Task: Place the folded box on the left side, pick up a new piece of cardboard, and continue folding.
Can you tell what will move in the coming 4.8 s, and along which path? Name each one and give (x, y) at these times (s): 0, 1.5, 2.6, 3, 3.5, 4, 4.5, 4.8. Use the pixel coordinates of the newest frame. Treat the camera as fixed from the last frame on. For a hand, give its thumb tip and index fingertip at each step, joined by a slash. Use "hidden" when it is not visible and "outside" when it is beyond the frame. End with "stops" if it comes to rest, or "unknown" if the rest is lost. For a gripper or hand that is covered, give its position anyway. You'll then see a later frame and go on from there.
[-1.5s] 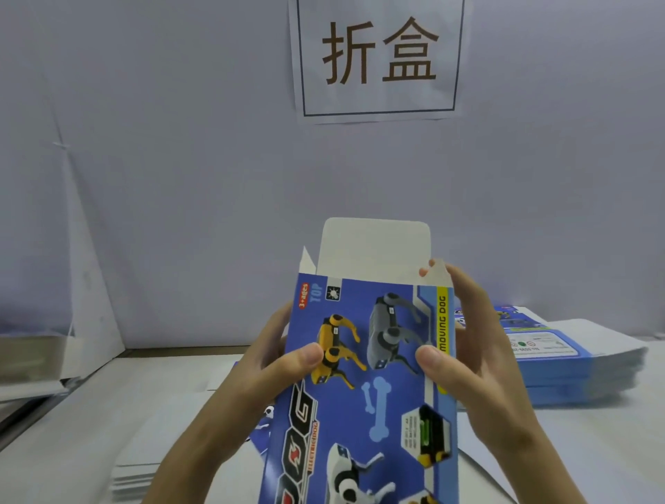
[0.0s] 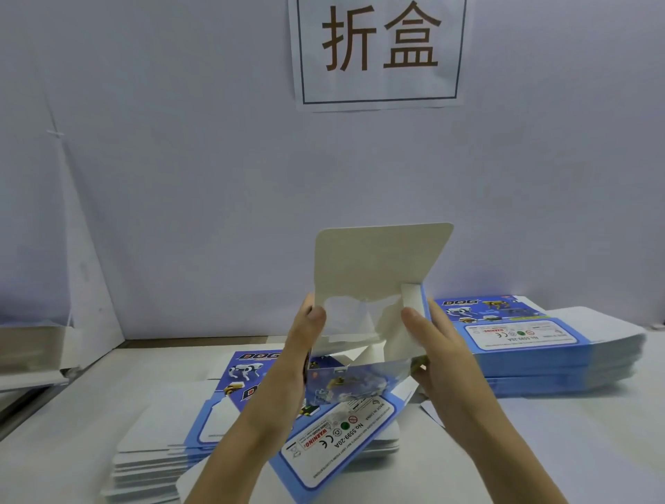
blue robot dog toy box: (366, 338) (359, 340) (361, 346) (354, 309) (324, 308) (342, 320) (341, 316) (344, 322)
left hand: (343, 308)/(351, 300) (349, 315)/(326, 297) (299, 316)/(295, 289) (375, 384)/(269, 248) (354, 390)/(280, 255) (361, 409)/(310, 263) (356, 405)/(312, 266) (363, 404)/(322, 270)
right hand: (399, 316)/(385, 297) (396, 337)/(391, 350) (397, 339)/(391, 324) (403, 314)/(400, 315) (396, 314)/(392, 333) (434, 298)/(401, 300) (434, 309)/(422, 312) (399, 341)/(400, 350)

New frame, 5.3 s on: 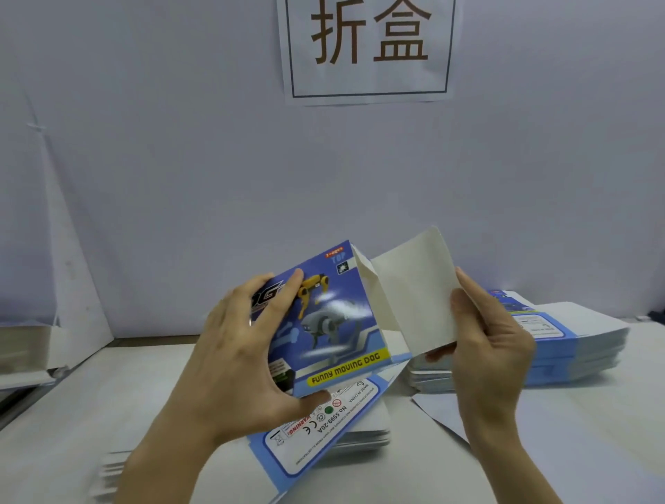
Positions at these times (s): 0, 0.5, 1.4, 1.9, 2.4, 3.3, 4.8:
blue robot dog toy box: (317, 322) (297, 337) (293, 333) (293, 332) (287, 327) (283, 322) (322, 285)
left hand: (327, 400)/(296, 274) (337, 415)/(300, 271) (347, 401)/(306, 264) (358, 390)/(314, 268) (366, 390)/(318, 265) (355, 393)/(321, 264) (279, 308)/(294, 319)
right hand: (463, 292)/(459, 270) (431, 296)/(414, 283) (406, 297)/(400, 300) (381, 289)/(367, 262) (369, 299)/(357, 258) (308, 396)/(357, 247) (347, 326)/(423, 244)

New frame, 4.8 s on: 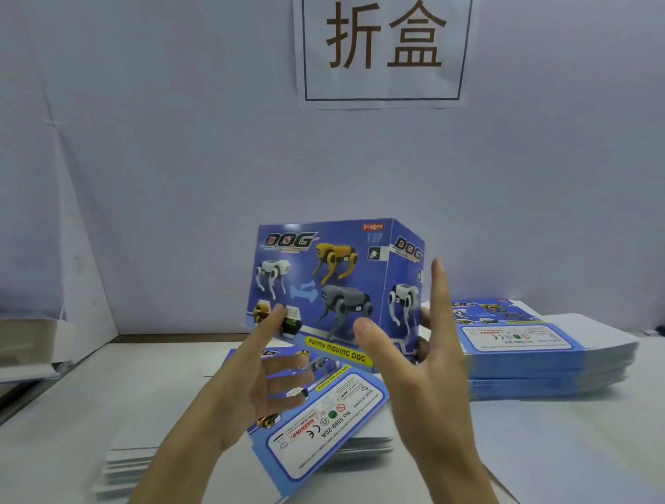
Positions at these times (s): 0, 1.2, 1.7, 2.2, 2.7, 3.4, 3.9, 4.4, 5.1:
blue robot dog toy box: (332, 289) (332, 389) (331, 394) (331, 374) (329, 354) (311, 320) (299, 330) (333, 353) (306, 334)
left hand: (288, 310)/(301, 321) (266, 317)/(285, 322) (265, 348)/(287, 351) (261, 313)/(294, 325) (374, 392)/(286, 270) (340, 385)/(290, 252) (338, 393)/(279, 251) (380, 396)/(314, 254) (356, 404)/(306, 253)
right hand: (359, 330)/(437, 251) (401, 324)/(372, 336) (392, 344)/(370, 340) (389, 339)/(377, 336) (402, 306)/(385, 309) (412, 292)/(397, 311) (427, 292)/(450, 254) (363, 350)/(367, 356) (467, 284)/(490, 245)

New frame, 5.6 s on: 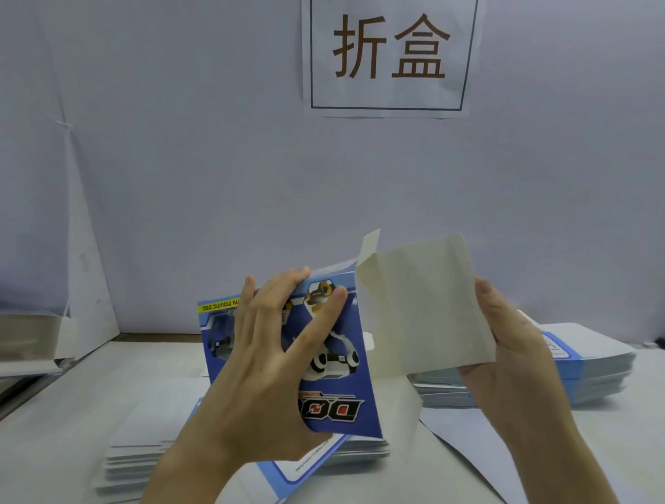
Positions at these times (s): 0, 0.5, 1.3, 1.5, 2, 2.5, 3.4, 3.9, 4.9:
blue robot dog toy box: (296, 338) (300, 339) (303, 316) (326, 336) (327, 323) (325, 320) (318, 321) (324, 323) (74, 232)
left hand: (354, 401)/(338, 280) (357, 388)/(334, 278) (331, 313)/(235, 255) (313, 327)/(307, 300) (311, 315)/(315, 339) (311, 301)/(304, 334) (294, 313)/(305, 328) (318, 315)/(310, 306) (56, 257)/(73, 273)
right hand: (481, 287)/(447, 276) (460, 299)/(447, 273) (313, 403)/(362, 292) (353, 403)/(361, 310) (386, 370)/(383, 289) (387, 379)/(388, 280) (370, 372)/(376, 287) (365, 370)/(373, 295) (332, 376)/(340, 323)

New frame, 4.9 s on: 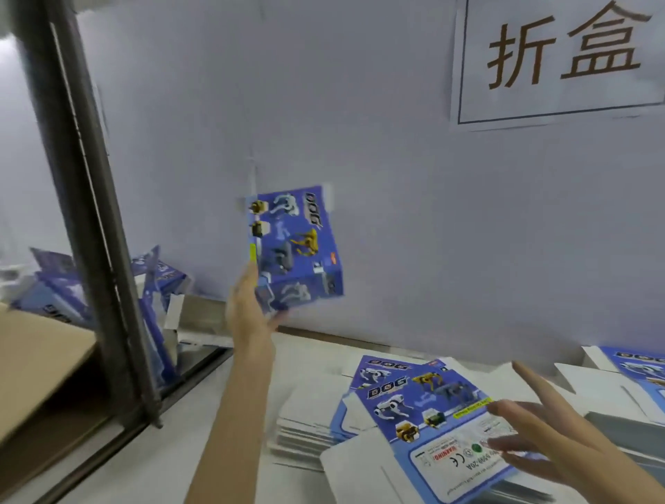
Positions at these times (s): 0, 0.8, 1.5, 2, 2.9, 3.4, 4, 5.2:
blue robot dog toy box: (293, 247) (303, 287) stops
blue robot dog toy box: (431, 426) (438, 425) (501, 306) (566, 328) (595, 356) (590, 363) (592, 366) (620, 344)
left hand: (261, 263)/(264, 275) (471, 495)/(448, 409) (413, 302)/(417, 265) (440, 318)/(419, 270) (521, 374)/(469, 307) (476, 351)/(456, 327) (468, 347)/(455, 322) (569, 374)/(461, 278)
right hand: (501, 405)/(498, 349) (484, 439)/(474, 421) (556, 364)/(550, 335) (596, 349)/(602, 310) (573, 407)/(550, 376) (590, 374)/(563, 366) (595, 376)/(566, 361) (562, 362)/(557, 330)

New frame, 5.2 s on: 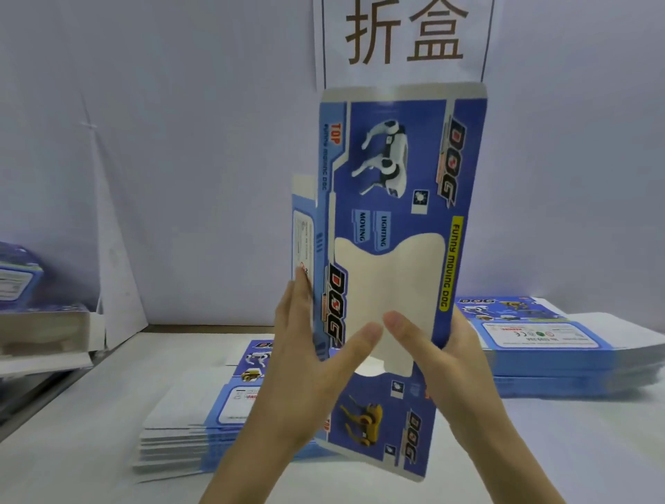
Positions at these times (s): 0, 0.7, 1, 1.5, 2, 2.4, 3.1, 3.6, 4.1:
blue robot dog toy box: (384, 291) (353, 306) (349, 320) (360, 356) (369, 362) (377, 294) (379, 305) (382, 334) (382, 335)
left hand: (387, 326)/(308, 249) (281, 291)/(288, 273) (317, 319)/(314, 286) unknown
right hand: (389, 315)/(392, 288) (403, 318)/(404, 275) (381, 322)/(380, 288) (412, 348)/(456, 237) (420, 356)/(449, 242) (501, 265)/(438, 230) (450, 288)/(412, 269) (410, 304)/(393, 301) (408, 319)/(403, 299)

